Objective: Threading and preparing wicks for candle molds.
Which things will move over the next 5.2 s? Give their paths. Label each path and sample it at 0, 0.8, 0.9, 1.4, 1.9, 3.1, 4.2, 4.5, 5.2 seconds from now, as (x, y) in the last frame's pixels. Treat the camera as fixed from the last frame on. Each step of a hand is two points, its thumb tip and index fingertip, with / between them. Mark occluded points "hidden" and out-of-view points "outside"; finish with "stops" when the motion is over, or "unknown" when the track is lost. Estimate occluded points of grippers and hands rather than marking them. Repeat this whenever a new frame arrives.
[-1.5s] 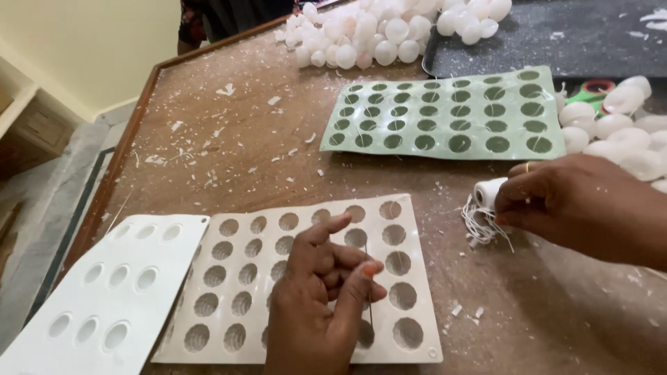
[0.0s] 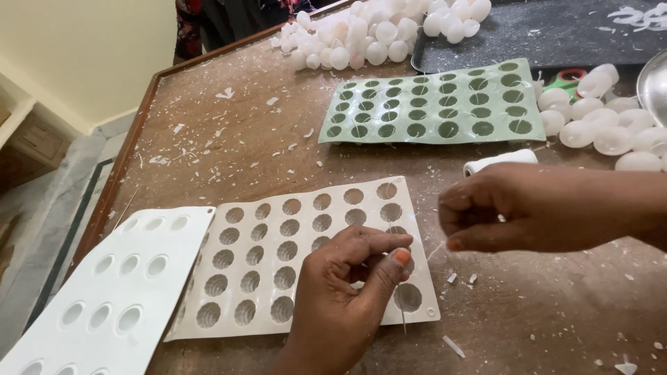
short white wick piece: (436, 251) (409, 257) (401, 251) (374, 226) (371, 228) (394, 245) (404, 241) stops
long metal needle: (402, 302) hidden hidden hidden hidden hidden (412, 284) stops
left hand: (407, 258)/(413, 248) (381, 256)/(379, 262) (376, 248)/(376, 255) (350, 220)/(356, 226) (355, 223)/(359, 228) (388, 250)/(385, 261) (403, 262)/(372, 221) (401, 260)/(370, 215) (405, 267)/(367, 214)
right hand: (462, 246)/(475, 239) (439, 258)/(450, 265) (432, 252)/(427, 252) (459, 265)/(415, 249) (419, 277)/(408, 267) (412, 266)/(400, 250) (414, 253)/(413, 247) (410, 254)/(411, 249) (412, 254)/(416, 252)

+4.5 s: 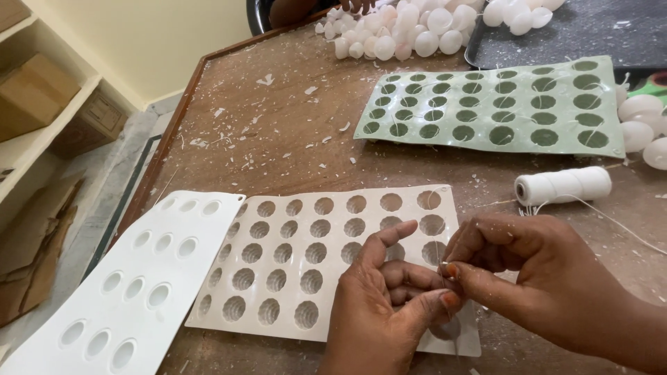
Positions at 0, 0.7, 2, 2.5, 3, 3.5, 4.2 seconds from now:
short white wick piece: (445, 265) (445, 269) (445, 263) (458, 274) (451, 260) (441, 274) (436, 284)
long metal needle: (452, 316) (453, 316) (443, 325) (441, 342) (418, 282) (396, 272) hidden
left hand: (445, 290)/(411, 231) (449, 299)/(408, 229) (453, 296)/(454, 290) (453, 314)/(460, 308) (444, 280)/(447, 291) (417, 272)/(421, 277) (424, 283)/(421, 296)
right hand: (454, 280)/(456, 274) (457, 281)/(461, 279) (466, 261)/(460, 266) (469, 244)/(460, 247) (477, 229)/(467, 236) (467, 265)/(457, 214) (448, 297)/(454, 286)

